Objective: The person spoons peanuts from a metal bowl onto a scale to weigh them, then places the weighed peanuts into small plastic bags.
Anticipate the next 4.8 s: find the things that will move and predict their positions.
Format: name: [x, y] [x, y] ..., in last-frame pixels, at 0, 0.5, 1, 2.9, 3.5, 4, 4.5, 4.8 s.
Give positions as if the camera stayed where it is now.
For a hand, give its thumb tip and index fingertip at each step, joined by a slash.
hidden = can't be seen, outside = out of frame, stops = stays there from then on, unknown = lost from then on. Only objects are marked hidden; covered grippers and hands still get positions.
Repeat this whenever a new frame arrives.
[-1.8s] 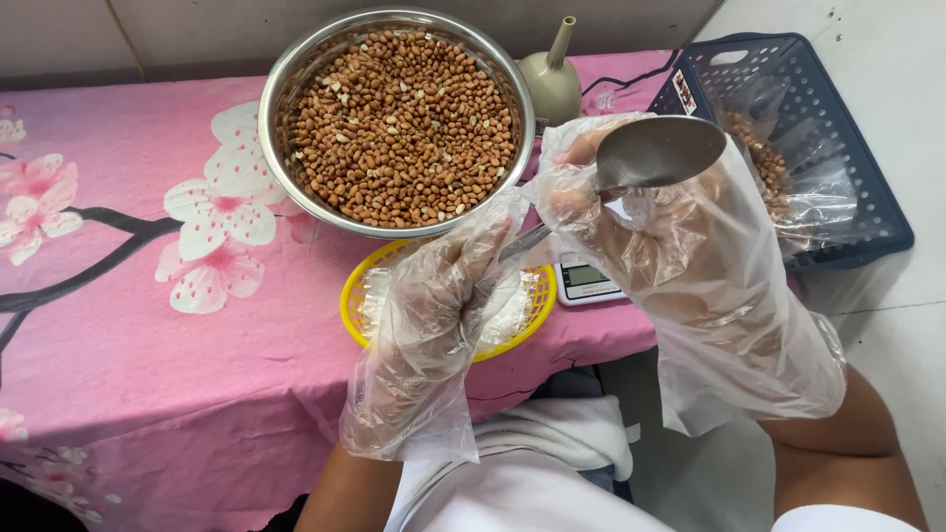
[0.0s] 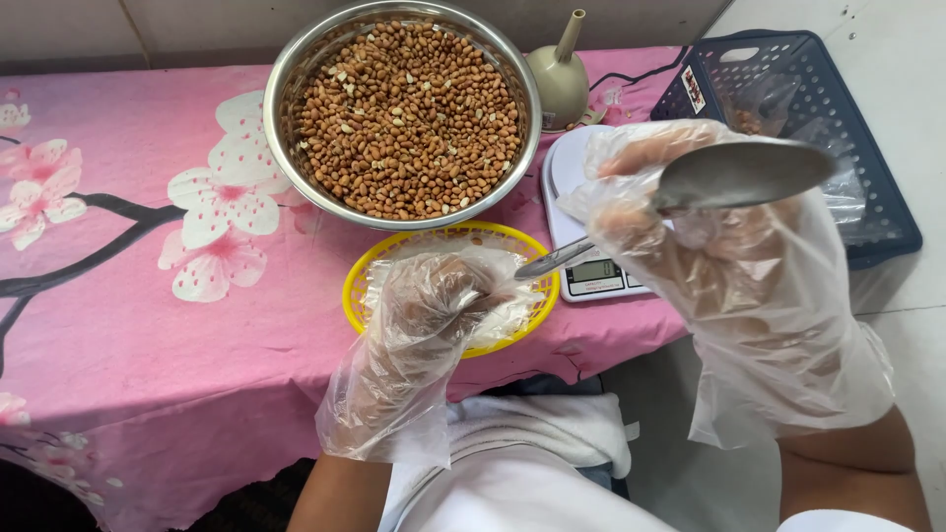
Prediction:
metal spoon: [656, 202] [735, 138] [620, 258] [574, 300] [566, 299] [595, 285] [627, 225] [565, 116]
small clear plastic bag: [506, 281] [512, 283] [501, 285] [513, 299] [515, 307] [510, 293] [500, 290] [496, 285]
left hand: [480, 285]/[493, 286] [459, 289]/[464, 286] [460, 281]/[472, 262] [481, 307]/[483, 282] [491, 300]/[484, 293] [490, 310]/[490, 304] [470, 301]/[463, 290] [463, 295]/[454, 281]
right hand: [730, 168]/[626, 170] [688, 144]/[679, 145] [628, 277]/[613, 236] [641, 309]/[625, 248] [719, 253]/[637, 228] [666, 285]/[648, 254] [632, 227]/[674, 276] [611, 95]/[653, 115]

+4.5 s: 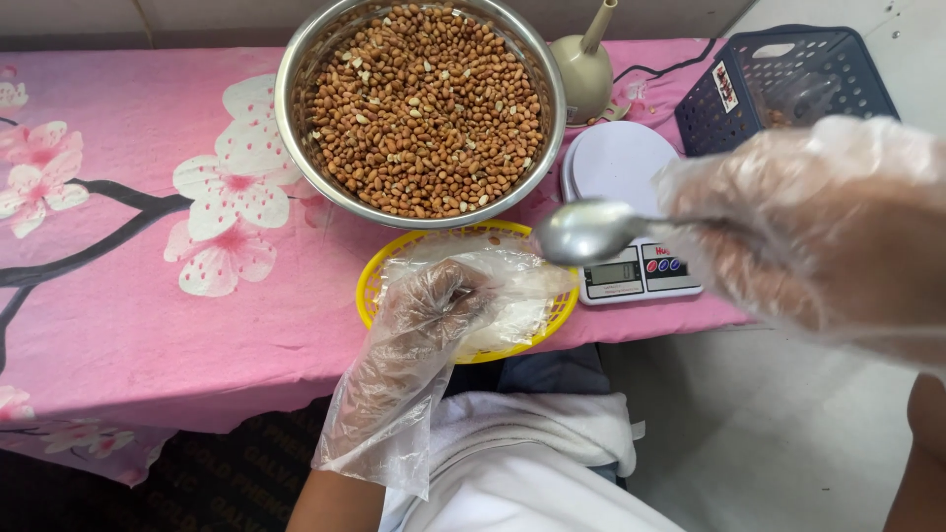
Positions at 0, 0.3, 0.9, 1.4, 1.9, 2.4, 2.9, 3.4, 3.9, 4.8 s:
metal spoon: [658, 225] [595, 107] [506, 105] [537, 110] [598, 168] [560, 184] [554, 70] [505, 111] [549, 108] [564, 200]
small clear plastic bag: [517, 287] [512, 281] [496, 265] [492, 256] [499, 260] [498, 257] [499, 259] [493, 256] [495, 252] [510, 256]
left hand: [487, 298]/[479, 285] [478, 291]/[468, 276] [474, 277]/[477, 269] [465, 263]/[465, 273] [477, 263]/[474, 272] [484, 266]/[481, 262] [468, 285]/[463, 272] [464, 284]/[459, 271] [473, 276]/[472, 272] [481, 279]/[476, 274]
right hand: [664, 227]/[705, 280] [646, 85]/[691, 109] [501, 102]/[538, 128] [540, 109]/[552, 121] [626, 165]/[627, 161] [602, 158]/[614, 164] [562, 62]/[591, 82] [511, 106]/[539, 135] [566, 109]/[576, 116] [600, 187]/[619, 188]

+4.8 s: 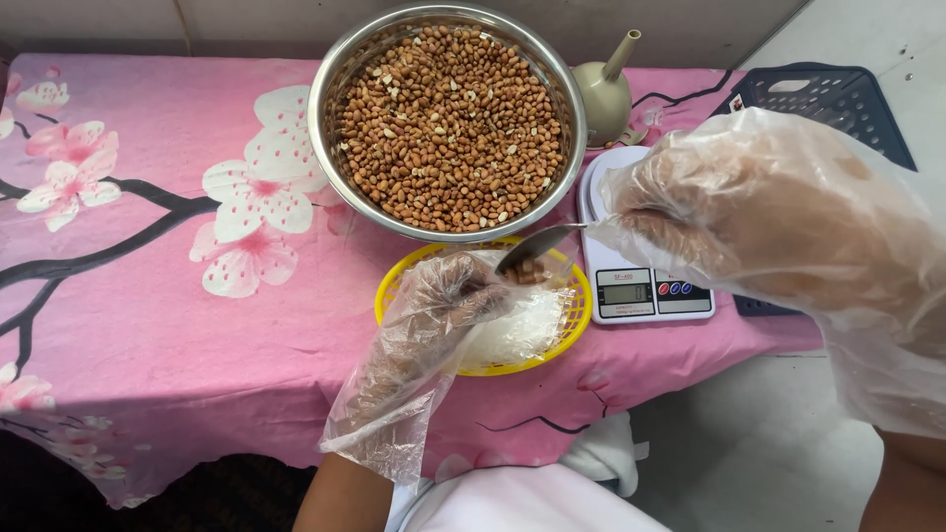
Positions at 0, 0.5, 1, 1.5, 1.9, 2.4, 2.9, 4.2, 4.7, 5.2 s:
metal spoon: [587, 225] [556, 138] [533, 147] stops
small clear plastic bag: [529, 275] [524, 271] [539, 268] [557, 280] [567, 281] [571, 274] [572, 278] [644, 215] [644, 215] [636, 212]
left hand: [500, 296]/[495, 290] [505, 295]/[499, 294] [517, 295]/[512, 291] [557, 337]/[534, 258] [571, 298]/[582, 261] [581, 289]/[603, 278] [585, 291]/[582, 287] [529, 286]/[530, 270] [529, 285]/[529, 270] [518, 283]/[517, 264]
right hand: [623, 214]/[641, 216] [572, 139]/[577, 158] [607, 275]/[569, 212] [625, 277]/[623, 267] [609, 289]/[583, 251] [616, 273]/[604, 265] [618, 282]/[596, 283] [682, 204]/[719, 159] [689, 200]/[727, 157] [695, 165]/[686, 133]

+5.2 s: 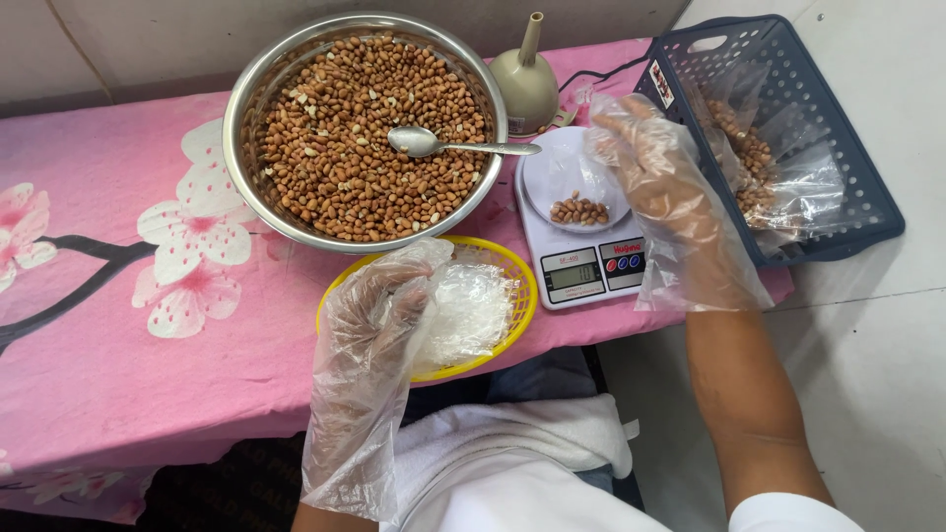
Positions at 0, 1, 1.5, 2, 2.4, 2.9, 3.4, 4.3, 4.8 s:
metal spoon: [461, 146] [461, 146] [447, 146] [458, 124] [458, 133] [454, 137] [528, 188] [471, 131] [451, 142]
small clear plastic bag: [581, 194] [471, 294] [467, 293] [462, 295] [477, 293] [469, 283] [466, 281] [464, 285] [453, 281]
left hand: [429, 285]/[433, 265] [493, 320]/[505, 287] [391, 318]/[436, 300] [411, 319]/[446, 306] [404, 317]/[440, 299] [407, 314]/[438, 292] [464, 307]/[459, 292] [448, 319]/[449, 298] [439, 313]/[447, 296]
right hand: [628, 139]/[614, 108] [488, 315]/[487, 286] [467, 125]/[475, 123] [488, 130]/[494, 137] [502, 94]/[516, 106] [453, 136]/[472, 144] [566, 175]/[563, 174] [500, 108]/[502, 119] [456, 144]/[467, 156]

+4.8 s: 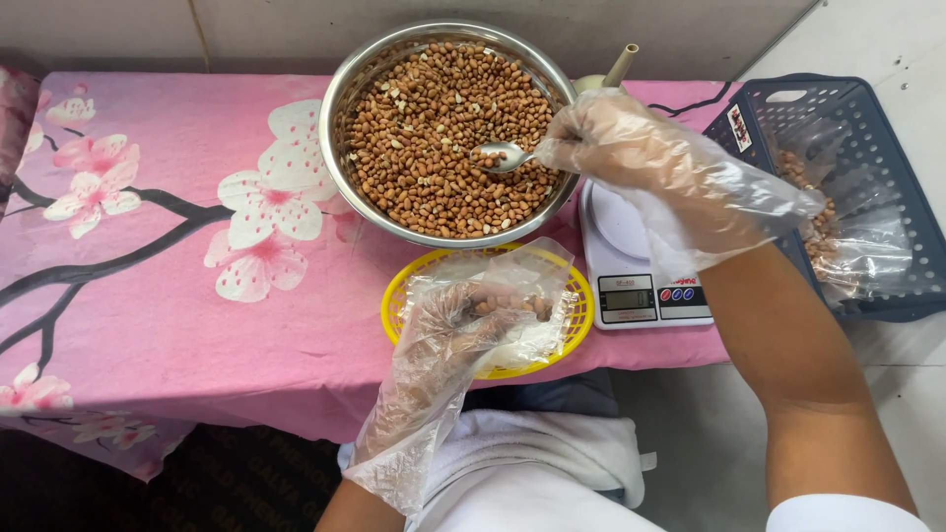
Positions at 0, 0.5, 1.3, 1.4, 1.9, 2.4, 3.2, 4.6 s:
metal spoon: [535, 154] [602, 193] [523, 152] [520, 154] [530, 149] stops
small clear plastic bag: [523, 287] [516, 280] [529, 280] [535, 279] [603, 283] [656, 229] [641, 222] [644, 221]
left hand: [518, 316]/[522, 301] [505, 299]/[517, 289] [528, 308]/[523, 285] [534, 309]/[536, 289] [619, 299]/[607, 285] [567, 294]/[543, 249] [550, 291]/[531, 251] [552, 285]/[531, 247]
right hand: [540, 157]/[548, 170] [622, 192]/[632, 190] [537, 147]/[540, 154] [558, 128]/[563, 135] [639, 304]/[625, 266] [674, 219]/[671, 227] [658, 211]/[684, 166] [670, 193]/[701, 156]

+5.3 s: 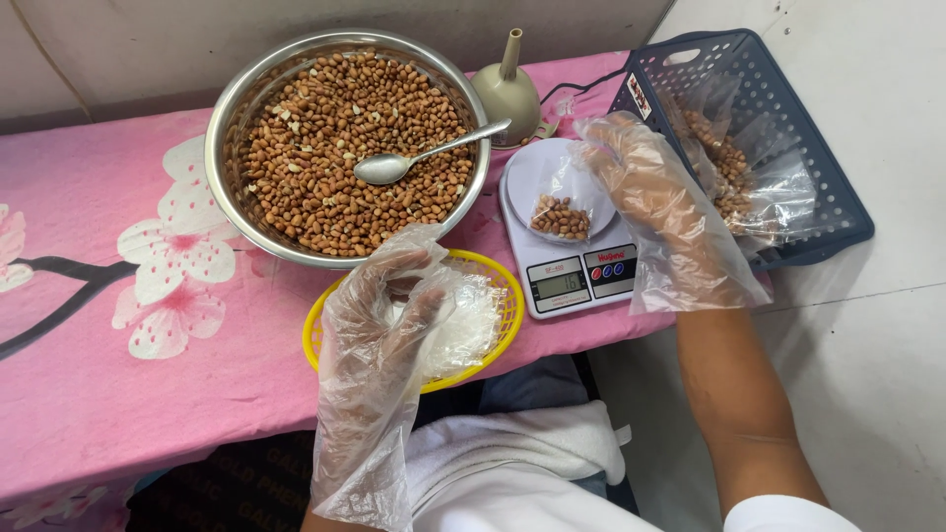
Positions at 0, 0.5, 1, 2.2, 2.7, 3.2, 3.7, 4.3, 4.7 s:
small clear plastic bag: [565, 204] [566, 202] [538, 272] [739, 178] [727, 175] [714, 172] stops
small clear plastic bag: hidden hidden hidden hidden hidden [419, 316] [415, 302] [418, 288] [434, 295]
left hand: [452, 283]/[430, 246] [481, 284]/[457, 240] [563, 301]/[564, 269] [659, 412]/[661, 389] [549, 407]/[545, 379] [402, 358]/[401, 291] [392, 319]/[398, 307] [363, 288]/[377, 226] [415, 305]/[414, 288]
right hand: [583, 153]/[585, 133] [583, 172]/[579, 174] [560, 295]/[551, 271] [802, 167]/[783, 166] [696, 175]/[704, 172] [498, 284]/[435, 283] [436, 308]/[424, 287] [452, 288]/[437, 283] [451, 292]/[456, 254]

